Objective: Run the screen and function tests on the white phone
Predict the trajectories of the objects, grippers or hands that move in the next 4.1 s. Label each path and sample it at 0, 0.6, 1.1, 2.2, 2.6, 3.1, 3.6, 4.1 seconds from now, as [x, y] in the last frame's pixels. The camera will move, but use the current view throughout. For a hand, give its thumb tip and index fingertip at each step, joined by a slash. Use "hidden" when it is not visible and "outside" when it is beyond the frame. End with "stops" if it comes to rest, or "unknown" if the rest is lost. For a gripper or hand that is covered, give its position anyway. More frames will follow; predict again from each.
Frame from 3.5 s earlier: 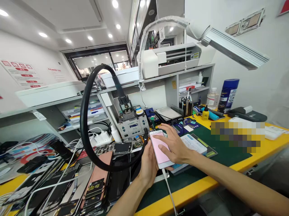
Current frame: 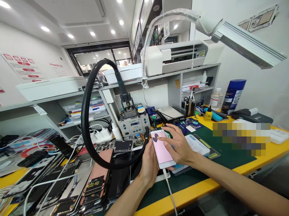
right hand: [166, 143]/[159, 139] [167, 142]/[160, 140] [167, 140]/[160, 135] [170, 138]/[163, 136] [169, 141]/[163, 140] [170, 143]/[163, 142] [168, 146]/[160, 143] [163, 152]/[155, 144]

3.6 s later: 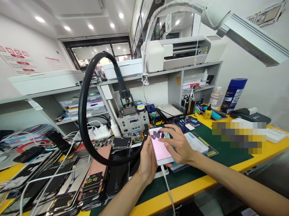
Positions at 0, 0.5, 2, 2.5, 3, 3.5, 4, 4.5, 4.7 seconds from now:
right hand: [167, 143]/[160, 141] [162, 149]/[154, 141] [167, 151]/[158, 151] [168, 150]/[160, 150] [169, 154]/[161, 153] [172, 153]/[164, 154] [172, 150]/[165, 151] [171, 147]/[164, 147] [170, 145]/[163, 146]

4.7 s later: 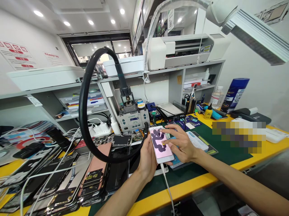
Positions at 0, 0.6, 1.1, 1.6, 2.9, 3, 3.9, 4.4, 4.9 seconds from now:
white smartphone with charging cable: [161, 145] [161, 144] [159, 141] [157, 140] [157, 140] [157, 140] [158, 142] [159, 142] [158, 139]
left hand: [152, 134]/[162, 132] [152, 134]/[163, 133] [148, 133]/[161, 130] [146, 132]/[159, 129] [147, 132]/[160, 129] [147, 132]/[159, 129] [148, 133]/[160, 130] [149, 133]/[161, 130] [146, 131]/[160, 128]
right hand: [170, 144]/[164, 144] [173, 141]/[166, 142] [175, 144]/[168, 144] [175, 148]/[166, 148] [172, 156]/[163, 155] [171, 156]/[162, 155] [167, 159]/[156, 157] [169, 152]/[159, 148] [176, 129]/[170, 125]

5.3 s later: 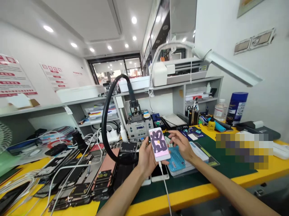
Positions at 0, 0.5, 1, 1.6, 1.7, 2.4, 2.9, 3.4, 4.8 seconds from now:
white smartphone with charging cable: [159, 144] [156, 144] [152, 143] [155, 142] [156, 143] [158, 145] [157, 144] [158, 145] [160, 147]
left hand: [150, 138]/[162, 137] [145, 135]/[159, 135] [144, 134]/[156, 134] [145, 134]/[158, 138] [145, 134]/[159, 138] [150, 137]/[161, 138] [148, 136]/[160, 137] [149, 137]/[161, 139] [150, 137]/[164, 139]
right hand: [173, 137]/[168, 133] [169, 140]/[166, 133] [156, 141]/[152, 138] [162, 145]/[154, 137] [161, 147]/[153, 138] [155, 141]/[155, 142] [159, 140]/[154, 140] [160, 132]/[154, 140] [163, 137]/[156, 131]

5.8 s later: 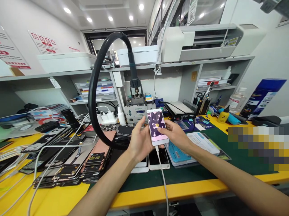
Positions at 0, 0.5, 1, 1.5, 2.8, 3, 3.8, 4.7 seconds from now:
right hand: [158, 128]/[156, 123] [158, 127]/[156, 122] [164, 122]/[158, 124] [167, 116]/[156, 121] [161, 138]/[155, 122] [163, 135]/[155, 122] [165, 140]/[153, 125] [162, 133]/[154, 126]

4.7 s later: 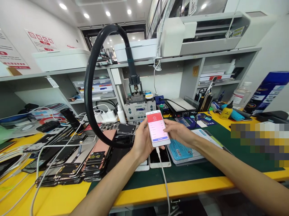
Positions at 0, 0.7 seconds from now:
right hand: [162, 131]/[154, 124] [163, 123]/[156, 126]

